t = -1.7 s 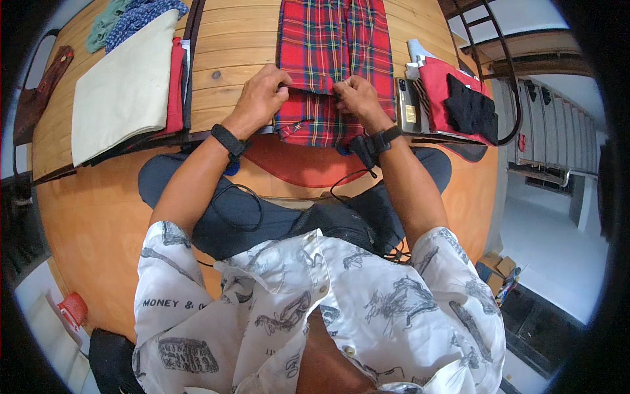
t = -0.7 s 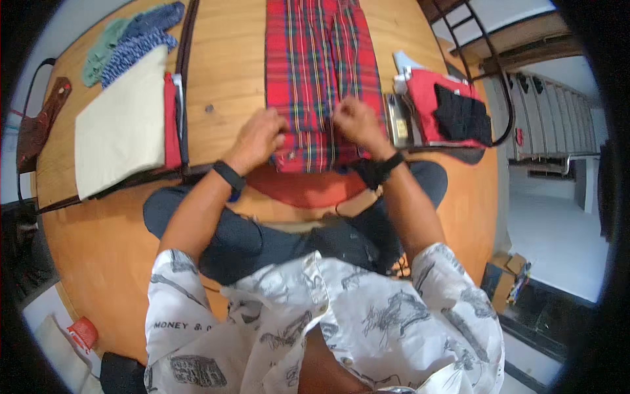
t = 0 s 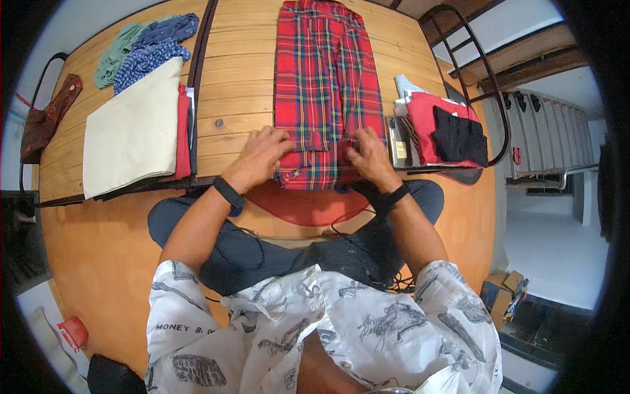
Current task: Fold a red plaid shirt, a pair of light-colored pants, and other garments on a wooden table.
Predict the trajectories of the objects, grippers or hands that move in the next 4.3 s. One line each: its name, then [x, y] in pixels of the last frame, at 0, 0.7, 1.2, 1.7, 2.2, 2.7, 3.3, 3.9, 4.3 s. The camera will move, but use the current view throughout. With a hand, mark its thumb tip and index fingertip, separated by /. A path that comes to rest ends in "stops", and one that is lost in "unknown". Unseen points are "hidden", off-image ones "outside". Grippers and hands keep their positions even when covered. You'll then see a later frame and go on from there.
red plaid shirt: [327, 91] [326, 92] [316, 98] [315, 94] [309, 130] [293, 115] stops
left hand: [278, 162]/[292, 146] [272, 161]/[286, 149] [258, 155]/[266, 148] [261, 152]/[268, 146] [260, 203]/[267, 198] [244, 125]/[239, 121] [241, 137]/[237, 123] [279, 144]/[268, 114] unknown
right hand: [352, 149]/[354, 137] [381, 163]/[371, 145] [371, 170]/[358, 153] [363, 172]/[356, 161] [383, 187]/[373, 180] [348, 116]/[353, 115] [346, 119]/[349, 115] [346, 123]/[355, 110] [323, 143]/[329, 123]

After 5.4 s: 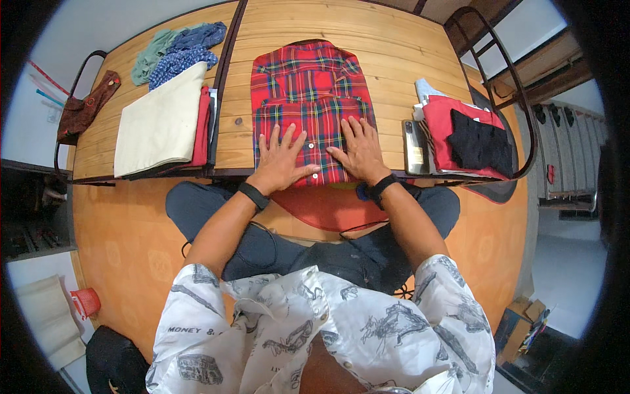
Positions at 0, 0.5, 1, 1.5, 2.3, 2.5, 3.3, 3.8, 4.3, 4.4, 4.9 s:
red plaid shirt: [312, 112] [312, 115] [312, 124] [313, 109] [315, 143] stops
left hand: [315, 165]/[301, 129] [247, 73]/[241, 68] [262, 67]/[255, 64] [258, 60]/[257, 60] [261, 147]/[255, 148] [262, 146]/[252, 151] [261, 150]/[253, 153] [262, 138]/[253, 134] [311, 135]/[309, 113] [310, 134]/[309, 112] [301, 138]/[293, 113]
right hand: [333, 146]/[348, 119] [374, 79]/[377, 74] [342, 56]/[349, 54] [357, 49]/[357, 48] [375, 153]/[379, 146] [366, 150]/[373, 145] [368, 150]/[376, 152] [366, 148]/[374, 144] [335, 128]/[334, 111] [336, 127]/[335, 111] [330, 119]/[330, 101]

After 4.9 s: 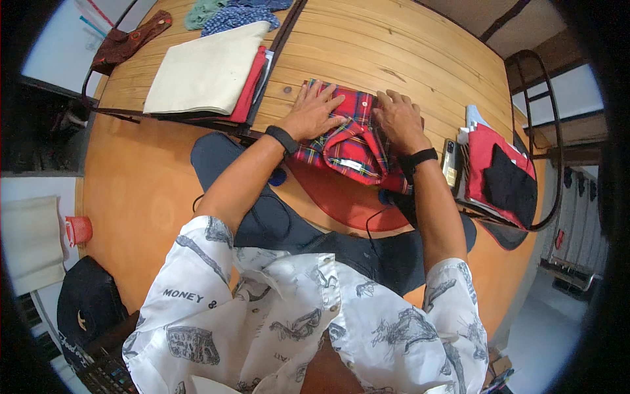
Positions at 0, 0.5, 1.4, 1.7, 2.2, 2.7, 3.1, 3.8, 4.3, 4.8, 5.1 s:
red plaid shirt: [354, 133] [353, 132] [368, 129] [354, 132] [347, 128] [360, 144] [393, 152] [429, 153] [461, 149] [470, 153] [473, 150]
left hand: [343, 123]/[340, 96] [302, 130]/[286, 119] [311, 108]/[301, 99] [289, 126]/[270, 117] [301, 145]/[281, 143] [311, 149]/[305, 135] [334, 131]/[336, 117] [405, 120]/[412, 109] [431, 146]/[429, 117] [420, 185]/[436, 163] [424, 183]/[435, 165]
right hand: [375, 112]/[380, 96] [379, 105]/[386, 96] [386, 153]/[378, 159] [353, 181]/[358, 194] [393, 109]/[407, 106] [394, 132]/[394, 125] [434, 143]/[430, 137] [489, 154]/[493, 147] [502, 161]/[517, 160] [466, 160]/[491, 158] [475, 161]/[496, 157]

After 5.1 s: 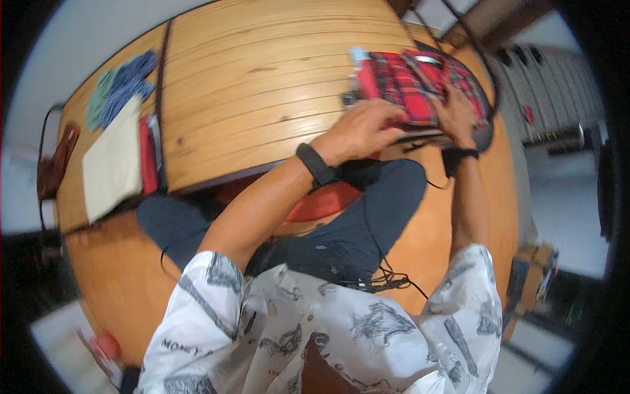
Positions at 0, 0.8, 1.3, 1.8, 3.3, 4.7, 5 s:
red plaid shirt: [423, 89] [464, 91] stops
cream-colored pants: [112, 165] [112, 165] [112, 165] [112, 165] [265, 123] [303, 79] [308, 85]
left hand: [400, 137]/[400, 116] [452, 349]/[450, 320] unknown
right hand: [430, 98]/[446, 85] [378, 41]/[380, 29] [315, 97]/[312, 80] [323, 110]/[322, 95] [322, 118]/[317, 114] [291, 115]/[299, 54] [306, 104]/[293, 78]

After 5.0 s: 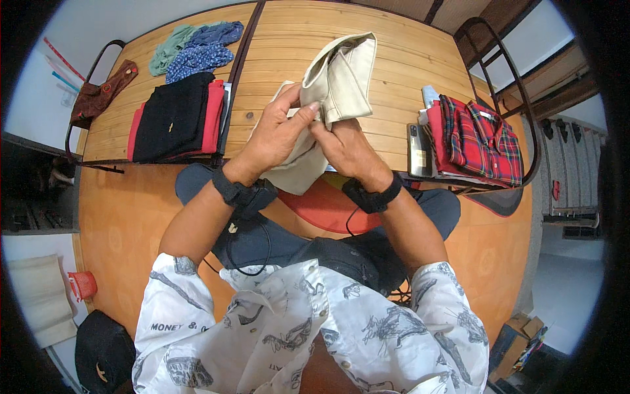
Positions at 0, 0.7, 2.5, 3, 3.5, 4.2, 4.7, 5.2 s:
cream-colored pants: [317, 108] [297, 87] [303, 119] [301, 121] [332, 90] [333, 134] [315, 61] [317, 85]
left hand: [314, 106]/[321, 91] [140, 41]/[154, 34] unknown
right hand: [310, 124]/[307, 99] [454, 59]/[440, 50] [597, 149]/[592, 141] unknown

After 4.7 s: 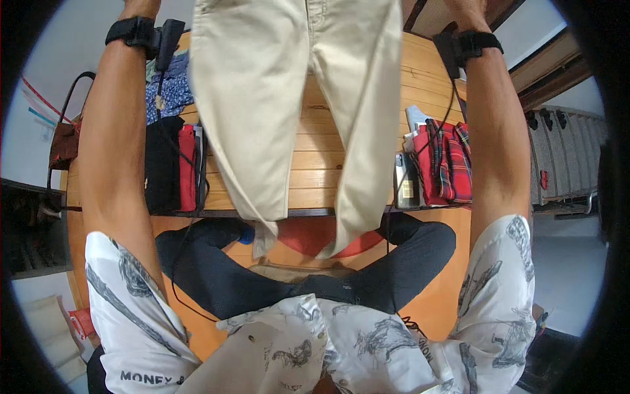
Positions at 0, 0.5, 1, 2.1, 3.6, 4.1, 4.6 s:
cream-colored pants: [300, 98] [304, 118] [308, 126] [295, 127] [312, 112] [308, 106] [310, 105]
left hand: outside [276, 160]/[257, 146] [272, 164]/[264, 166] [223, 185]/[221, 174] [277, 184]/[268, 157] [272, 146]/[262, 123] [280, 105]/[267, 86]
right hand: outside [341, 162]/[348, 152] [335, 162]/[350, 152] [292, 185]/[300, 185] [419, 134]/[424, 129] [344, 112]/[345, 102] [306, 83]/[311, 70]

